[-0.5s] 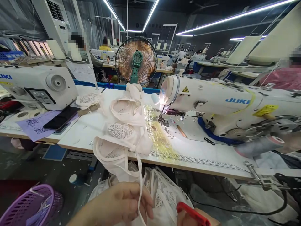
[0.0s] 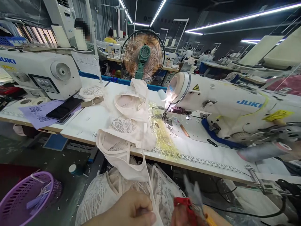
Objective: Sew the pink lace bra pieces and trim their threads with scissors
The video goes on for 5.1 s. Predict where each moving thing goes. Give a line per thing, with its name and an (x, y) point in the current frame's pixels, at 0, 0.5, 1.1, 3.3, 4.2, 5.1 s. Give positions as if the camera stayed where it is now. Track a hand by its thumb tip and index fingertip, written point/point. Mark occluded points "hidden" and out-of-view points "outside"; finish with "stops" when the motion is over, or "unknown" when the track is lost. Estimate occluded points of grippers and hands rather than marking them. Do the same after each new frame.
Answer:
orange and red handled scissors: hidden (176, 210) (178, 206) hidden (212, 219) hidden
pale pink lace bra piece: (153, 204) (147, 213) (146, 213) (166, 209) (173, 203) hidden
left hand: (161, 220)/(146, 224) (147, 224)/outside (141, 223)/outside (159, 184)/(152, 164) (174, 186)/(165, 187) unknown

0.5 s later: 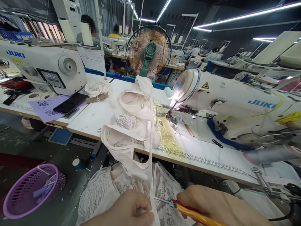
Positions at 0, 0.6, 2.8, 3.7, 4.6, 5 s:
orange and red handled scissors: (180, 206) (182, 202) hidden (217, 217) hidden outside
pale pink lace bra piece: (150, 207) (149, 207) (170, 204) (178, 198) hidden outside
left hand: (151, 218)/(146, 223) (144, 216)/(141, 224) (164, 180)/(156, 160) (179, 183)/(169, 183) unknown
right hand: outside/(202, 218) outside/(200, 207) unknown

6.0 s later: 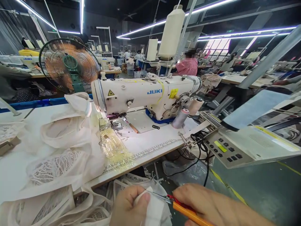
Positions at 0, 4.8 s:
orange and red handled scissors: (176, 203) (142, 205)
pale pink lace bra piece: (52, 188) outside
left hand: (150, 191)/(148, 204) outside
right hand: outside/(195, 214) outside/(148, 222)

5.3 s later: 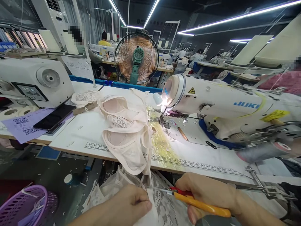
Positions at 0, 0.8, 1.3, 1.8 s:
orange and red handled scissors: (181, 196) (198, 214) (193, 214) hidden
pale pink lace bra piece: (153, 207) (160, 208) (159, 210) outside
left hand: (155, 205)/(140, 213) (150, 190)/(149, 172) (156, 189)/(153, 191) (173, 214)/(178, 210)
right hand: (185, 224)/(196, 200) (177, 208)/(185, 215) (173, 213)/(178, 213) unknown

